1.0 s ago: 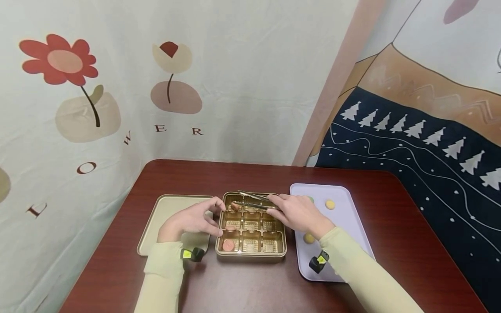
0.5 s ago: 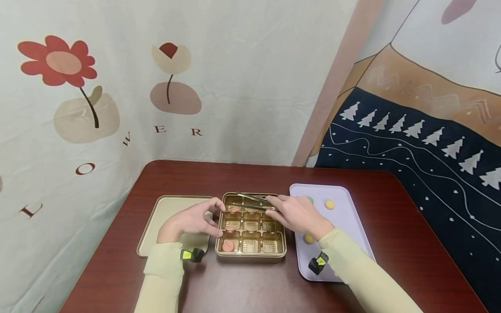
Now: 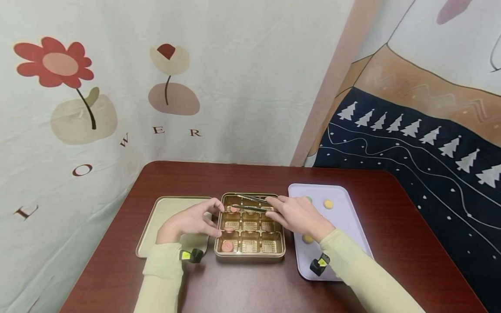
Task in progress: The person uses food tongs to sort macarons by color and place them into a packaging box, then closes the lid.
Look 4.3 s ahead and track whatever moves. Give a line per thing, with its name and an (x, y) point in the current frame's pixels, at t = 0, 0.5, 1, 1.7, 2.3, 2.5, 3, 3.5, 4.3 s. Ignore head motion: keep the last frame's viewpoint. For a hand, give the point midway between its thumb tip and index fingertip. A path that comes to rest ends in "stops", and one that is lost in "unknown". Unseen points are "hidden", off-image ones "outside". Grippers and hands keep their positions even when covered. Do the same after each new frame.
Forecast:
metal food tongs: (254, 203) (264, 204) (291, 208) (318, 222) (326, 227) (327, 227) (330, 230) (334, 232) (333, 233)
right hand: (260, 207) (271, 207) (297, 212) (324, 230) (332, 236) (333, 237) (335, 239) (340, 240) (338, 242)

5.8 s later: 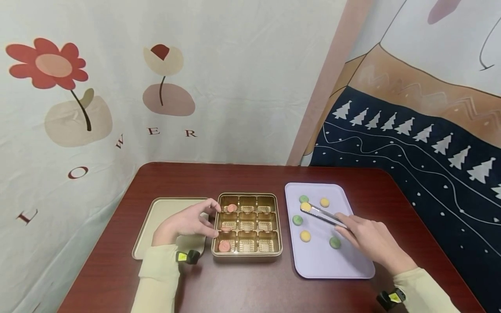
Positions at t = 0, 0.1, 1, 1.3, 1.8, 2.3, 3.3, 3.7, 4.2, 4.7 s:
metal food tongs: (324, 216) (323, 216) (285, 228) (273, 235) (267, 239) (267, 239) (273, 236) (279, 234) (291, 230) (305, 228)
yellow macaron: (306, 207) (304, 207) (266, 223) (253, 232) (247, 245) stops
right hand: (330, 225) (328, 226) (291, 233) (279, 238) (274, 241) (275, 241) (280, 239) (285, 237) (296, 236) (313, 236)

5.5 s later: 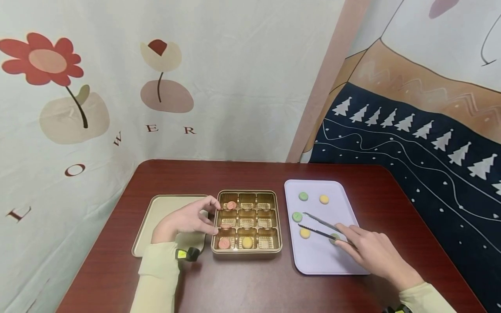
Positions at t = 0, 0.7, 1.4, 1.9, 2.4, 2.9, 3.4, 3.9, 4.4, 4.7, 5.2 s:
metal food tongs: (322, 228) (324, 236) (323, 240) (323, 241) (323, 239) (324, 231) (323, 227) (303, 221) (275, 219) (270, 218) (269, 218)
yellow macaron: (305, 233) (305, 233) (305, 233) (304, 233) (304, 231) (305, 223) (303, 216) (283, 213) (256, 213) (250, 214) (246, 224)
right hand: (329, 237) (330, 245) (328, 247) (328, 248) (328, 247) (328, 242) (328, 236) (307, 228) (281, 223) (275, 223) (276, 224)

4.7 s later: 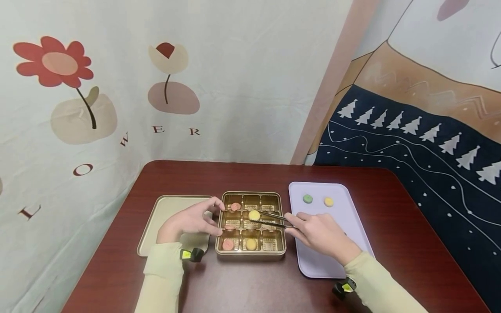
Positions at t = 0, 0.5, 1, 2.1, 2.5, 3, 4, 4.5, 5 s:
metal food tongs: (274, 220) (273, 220) (274, 220) (300, 215) (316, 214) (327, 212) (342, 210) stops
yellow macaron: (254, 216) (250, 226) stops
right hand: (279, 225) (280, 226) (280, 226) (307, 222) (321, 223) (333, 221) (346, 220) stops

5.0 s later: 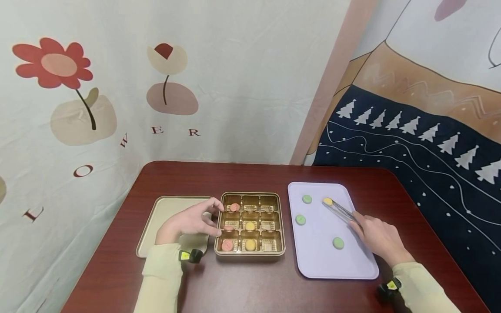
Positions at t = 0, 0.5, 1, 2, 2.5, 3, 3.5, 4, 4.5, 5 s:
metal food tongs: (343, 211) (343, 211) (343, 209) (327, 203) (296, 204) (268, 205) (266, 205) (267, 206) (270, 206) (287, 201)
yellow macaron: (328, 201) (328, 201) (327, 199) (311, 193) (278, 195) (252, 199) (249, 209) stops
right hand: (346, 221) (346, 221) (346, 220) (331, 213) (300, 211) (275, 212) (273, 213) (273, 215) (277, 212) (294, 209)

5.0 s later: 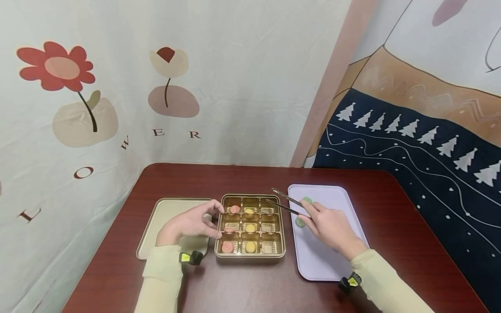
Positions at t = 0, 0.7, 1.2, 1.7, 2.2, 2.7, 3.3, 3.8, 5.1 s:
metal food tongs: (287, 203) (312, 203) (320, 206) (321, 208) (321, 210) (321, 210) (322, 208) (317, 203) (297, 232)
green macaron: (307, 201) (307, 201) (307, 201) (307, 201) (307, 201) (306, 201) (307, 199) (302, 193) (277, 225)
right hand: (294, 211) (316, 213) (324, 216) (324, 217) (322, 217) (322, 217) (324, 217) (319, 211) (301, 238)

